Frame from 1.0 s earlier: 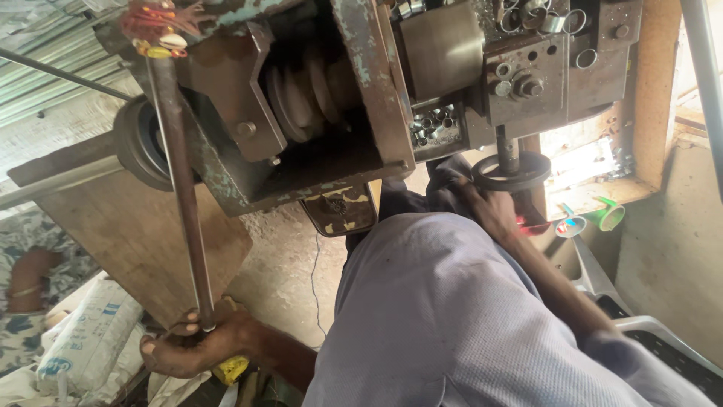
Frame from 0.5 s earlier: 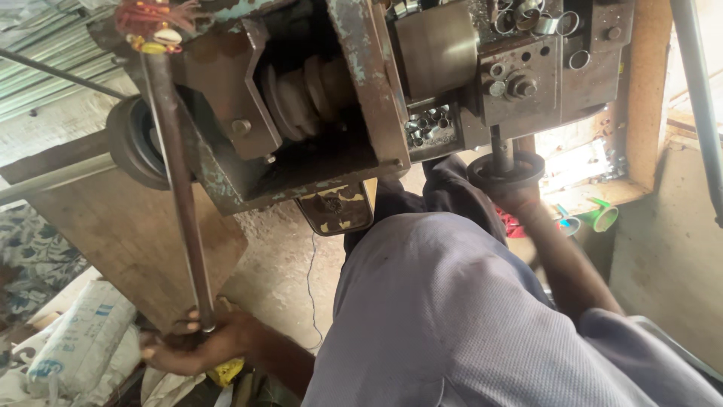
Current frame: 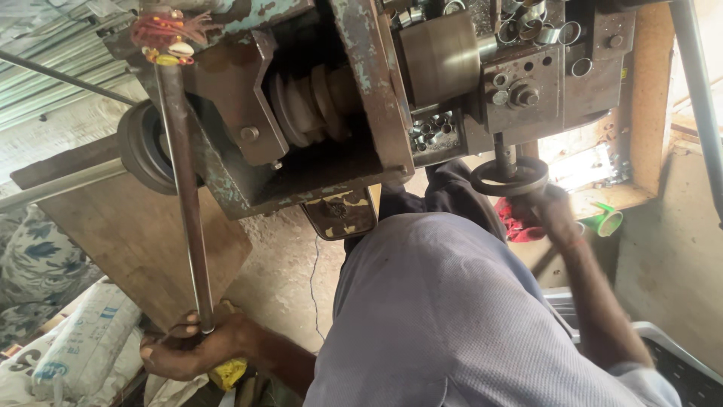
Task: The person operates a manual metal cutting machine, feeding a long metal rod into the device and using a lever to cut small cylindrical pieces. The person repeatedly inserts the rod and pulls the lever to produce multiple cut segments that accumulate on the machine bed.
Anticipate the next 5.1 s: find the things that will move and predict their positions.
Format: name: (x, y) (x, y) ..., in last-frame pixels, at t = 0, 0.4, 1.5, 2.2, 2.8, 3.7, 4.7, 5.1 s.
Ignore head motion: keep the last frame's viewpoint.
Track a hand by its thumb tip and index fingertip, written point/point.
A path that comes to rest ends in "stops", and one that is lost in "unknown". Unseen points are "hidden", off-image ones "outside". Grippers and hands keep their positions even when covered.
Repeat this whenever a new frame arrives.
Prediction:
left hand: (180, 314)/(155, 337) (148, 357)/(162, 333) (149, 360)/(155, 334) (152, 335)/(161, 334) (168, 339)/(157, 343) (193, 323)/(156, 358) (153, 348)/(152, 338) (164, 338)/(159, 340)
right hand: (525, 193)/(512, 193) (527, 183)/(510, 188) (481, 206)/(479, 204) (512, 173)/(508, 169) (558, 179)/(515, 189) (477, 187)/(486, 184) (534, 183)/(507, 196) (552, 179)/(518, 187)

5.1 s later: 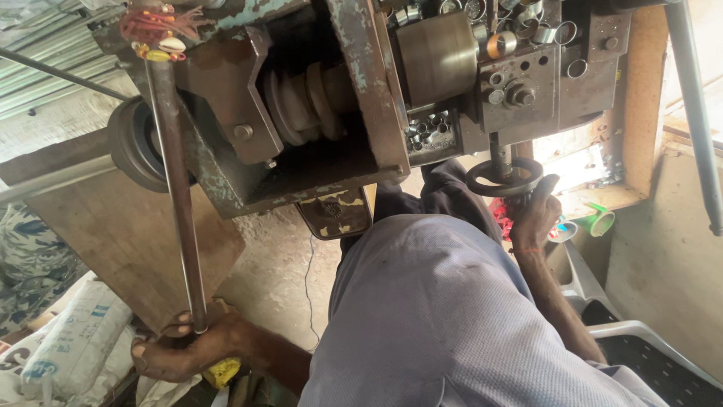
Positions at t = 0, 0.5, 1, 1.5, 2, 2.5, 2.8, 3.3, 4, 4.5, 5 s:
left hand: (157, 331)/(153, 333) (168, 322)/(149, 335) (132, 359)/(153, 324) (133, 354)/(138, 335) (141, 352)/(152, 332) (182, 314)/(146, 339) (174, 322)/(142, 346) (166, 313)/(140, 336) (179, 319)/(137, 340) (182, 319)/(137, 346) (188, 316)/(143, 356)
right hand: (550, 179)/(516, 186) (520, 189)/(511, 181) (483, 181)/(485, 176) (474, 193)/(473, 190) (558, 176)/(516, 187) (501, 174)/(500, 183) (477, 195)/(478, 188) (502, 191)/(496, 199) (544, 180)/(507, 195) (467, 188)/(466, 193) (480, 183)/(488, 178)

